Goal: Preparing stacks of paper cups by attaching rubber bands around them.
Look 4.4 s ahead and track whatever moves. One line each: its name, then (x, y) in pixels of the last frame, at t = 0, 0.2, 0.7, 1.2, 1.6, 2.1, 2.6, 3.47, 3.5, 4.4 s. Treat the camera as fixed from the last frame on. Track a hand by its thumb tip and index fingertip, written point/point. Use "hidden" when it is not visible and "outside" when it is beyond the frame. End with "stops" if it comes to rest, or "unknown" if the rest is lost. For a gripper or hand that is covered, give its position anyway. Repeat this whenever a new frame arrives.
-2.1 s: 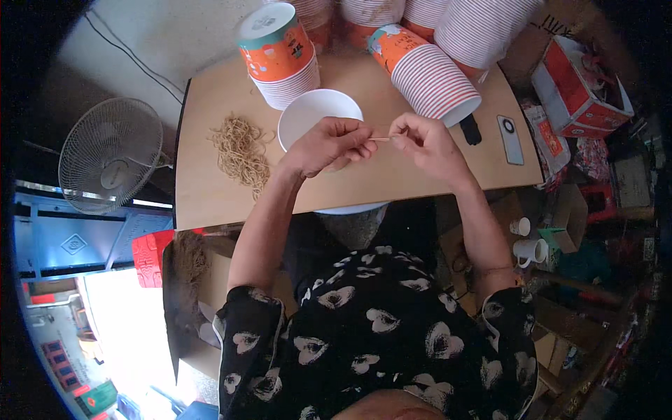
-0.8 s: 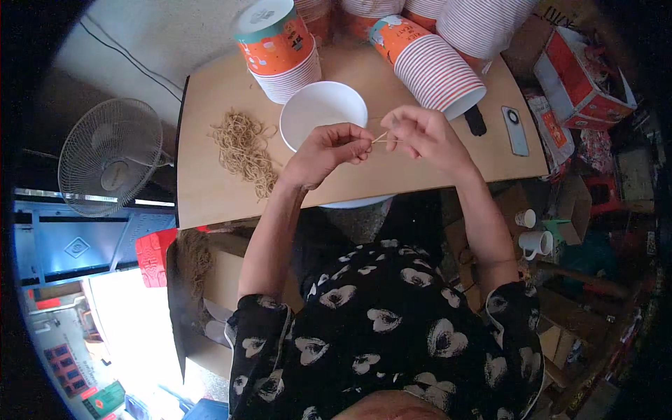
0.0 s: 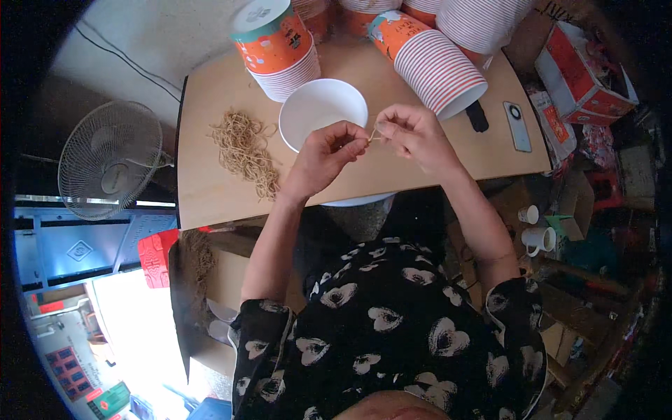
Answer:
piece of tan twine: (373, 136) (371, 136) (368, 137) (361, 130) (361, 134) (364, 139) (368, 141) (368, 142) stops
left hand: (363, 144)/(366, 142) (362, 144)/(362, 138) (362, 143)/(359, 137) (346, 135)/(351, 134) (355, 138)/(358, 134) (357, 140)/(358, 136) (365, 146)/(363, 140) (357, 144)/(361, 141) (358, 145)/(361, 141) (359, 150)/(355, 148)
right hand: (380, 127)/(378, 131) (377, 126)/(375, 129) (371, 131)/(374, 137) (374, 136)/(373, 129) (369, 142)/(371, 137) (368, 143)/(369, 143) (373, 135)/(372, 140) (371, 134)/(367, 138) (371, 135)/(367, 138) (369, 145)/(370, 147)

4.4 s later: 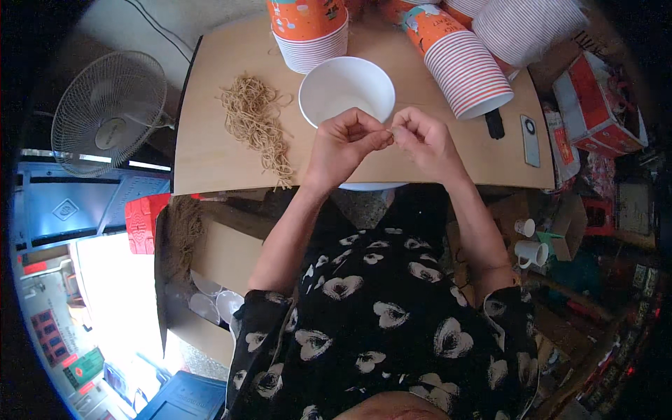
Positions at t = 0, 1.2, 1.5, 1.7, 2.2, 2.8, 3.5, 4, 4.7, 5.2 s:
left hand: (385, 134)/(381, 131) (388, 137)/(386, 135) (385, 141)/(384, 136) (386, 141)/(385, 135) (387, 145)/(386, 140) (384, 139)/(383, 135) (386, 139)/(387, 131) (386, 138)/(384, 134) (386, 141)/(388, 134) (386, 139)/(391, 118)
right hand: (395, 131)/(395, 133) (397, 135)/(391, 132) (396, 140)/(394, 139) (399, 140)/(397, 140) (397, 140)/(396, 140) (406, 132)/(399, 136) (401, 130)/(396, 134) (402, 131)/(397, 135) (401, 129)/(398, 136) (409, 120)/(404, 126)

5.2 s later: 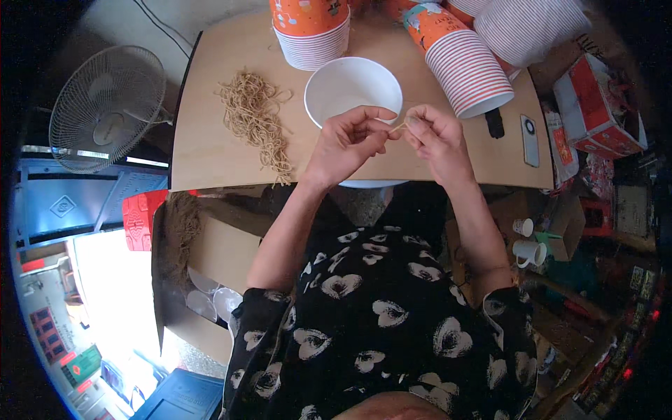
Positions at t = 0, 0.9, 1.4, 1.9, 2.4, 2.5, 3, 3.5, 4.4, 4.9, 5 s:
orange paper bucket cup: (353, 92) (353, 92) (353, 92) (353, 92) (353, 92) (353, 92) (353, 92) (353, 92) (353, 92) (311, 88) (300, 89)
piece of tan twine: (398, 128) (436, 140) (437, 103) (413, 98) (388, 196) (375, 200) (364, 186) (362, 189) (369, 182) (307, 46) (312, 68)
left hand: (388, 137)/(393, 116) (372, 141)/(374, 135) (346, 136)/(350, 125) (416, 172)/(421, 161) (378, 209)/(380, 201) (384, 210)/(387, 199) (354, 198)/(352, 191) (351, 191)/(350, 189) (353, 186)/(350, 185) (302, 123)/(306, 108) (305, 116)/(304, 105)
right hand: (410, 119)/(406, 124) (505, 149)/(496, 149) (502, 119)/(496, 96) (448, 129)/(440, 120) (396, 168)/(408, 133) (371, 190)/(375, 152) (366, 190)/(371, 183) (373, 189)/(374, 191) (384, 180)/(380, 182) (324, 58)/(324, 43) (327, 78)/(327, 73)

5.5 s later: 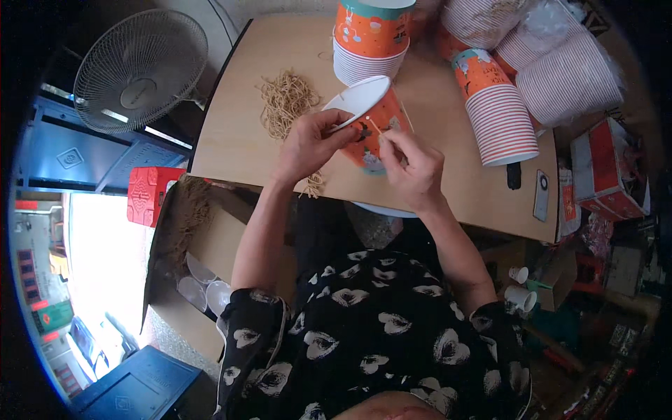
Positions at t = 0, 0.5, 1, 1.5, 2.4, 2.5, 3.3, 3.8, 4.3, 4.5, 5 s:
orange paper bucket cup: (366, 123) (372, 124) (378, 126) (384, 128) (413, 145) stops
piece of tan twine: (376, 127) (382, 131) (389, 136) (390, 147) (415, 135) (401, 141) (392, 148) (395, 152) (397, 152) (397, 153) (402, 155)
left hand: (354, 130)/(355, 125) (361, 136)/(361, 127) (368, 141)/(368, 132) (381, 147)/(381, 143) (381, 158)/(381, 156) (382, 152)/(382, 150) (391, 139)/(400, 153) (396, 152)/(399, 162) (397, 153)/(401, 162) (399, 152)/(401, 165) (389, 130)/(404, 147)
right hand: (385, 142)/(388, 136) (387, 141)/(390, 138) (396, 146)/(397, 147) (396, 155)/(398, 157) (439, 140)/(440, 132) (420, 140)/(420, 131) (412, 154)/(411, 140) (411, 160)/(412, 155) (411, 156)/(412, 170) (409, 156)/(409, 167) (412, 161)/(414, 159)

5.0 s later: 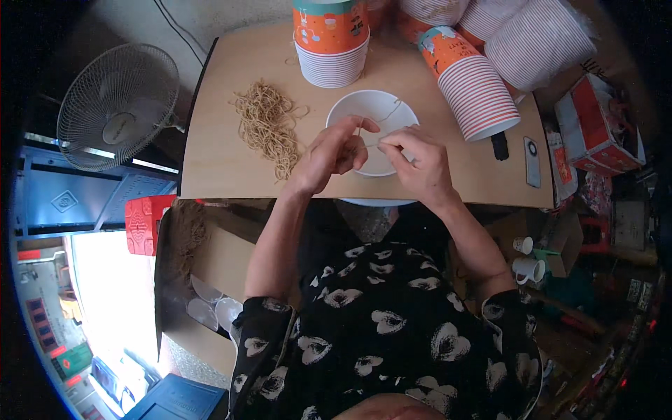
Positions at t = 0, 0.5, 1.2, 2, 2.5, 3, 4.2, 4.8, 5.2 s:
piece of tan twine: (375, 143) (383, 129) (371, 129) (369, 133) (366, 132) (365, 135) (376, 141) stops
left hand: (356, 121)/(375, 135) (372, 135)/(381, 152) (359, 128)/(371, 137) (362, 141)/(364, 132) (360, 142)/(357, 134) (356, 141)/(353, 136) (372, 149)/(371, 142) stops
right hand: (386, 148)/(388, 145) (412, 120)/(409, 120) (389, 123)/(391, 126) (374, 124)/(373, 127) (369, 130)/(369, 133) (374, 126)/(370, 127) (380, 143)/(382, 146) (392, 132)/(386, 131) (382, 142)/(374, 141)

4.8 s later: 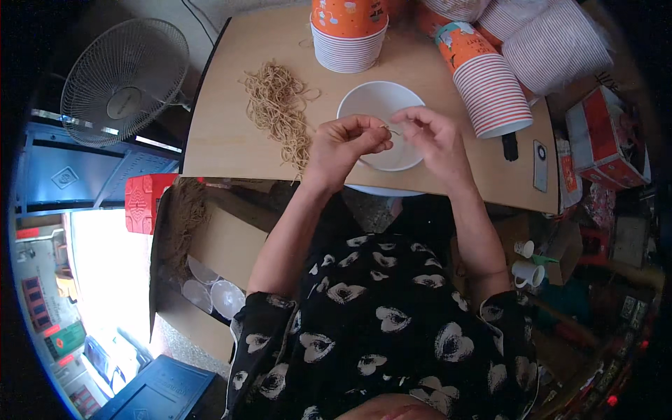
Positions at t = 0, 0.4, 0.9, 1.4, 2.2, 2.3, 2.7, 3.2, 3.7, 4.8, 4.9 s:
orange paper bucket cup: (382, 124) (382, 124) (382, 124) (382, 124) (382, 124) (382, 124) (382, 124) (382, 124) (382, 124) outside outside
piece of tan twine: (392, 130) (387, 130) (391, 134) (396, 132) (395, 131) (397, 129) (403, 130) (406, 130) (450, 131) outside outside
right hand: (406, 119)/(400, 118) (395, 128)/(387, 127) (394, 134)/(393, 135) (410, 122)/(401, 123) (405, 122)/(402, 125) (406, 121)/(404, 124) (411, 124)/(406, 121) (424, 130)/(422, 130) (489, 121)/(481, 120) unknown

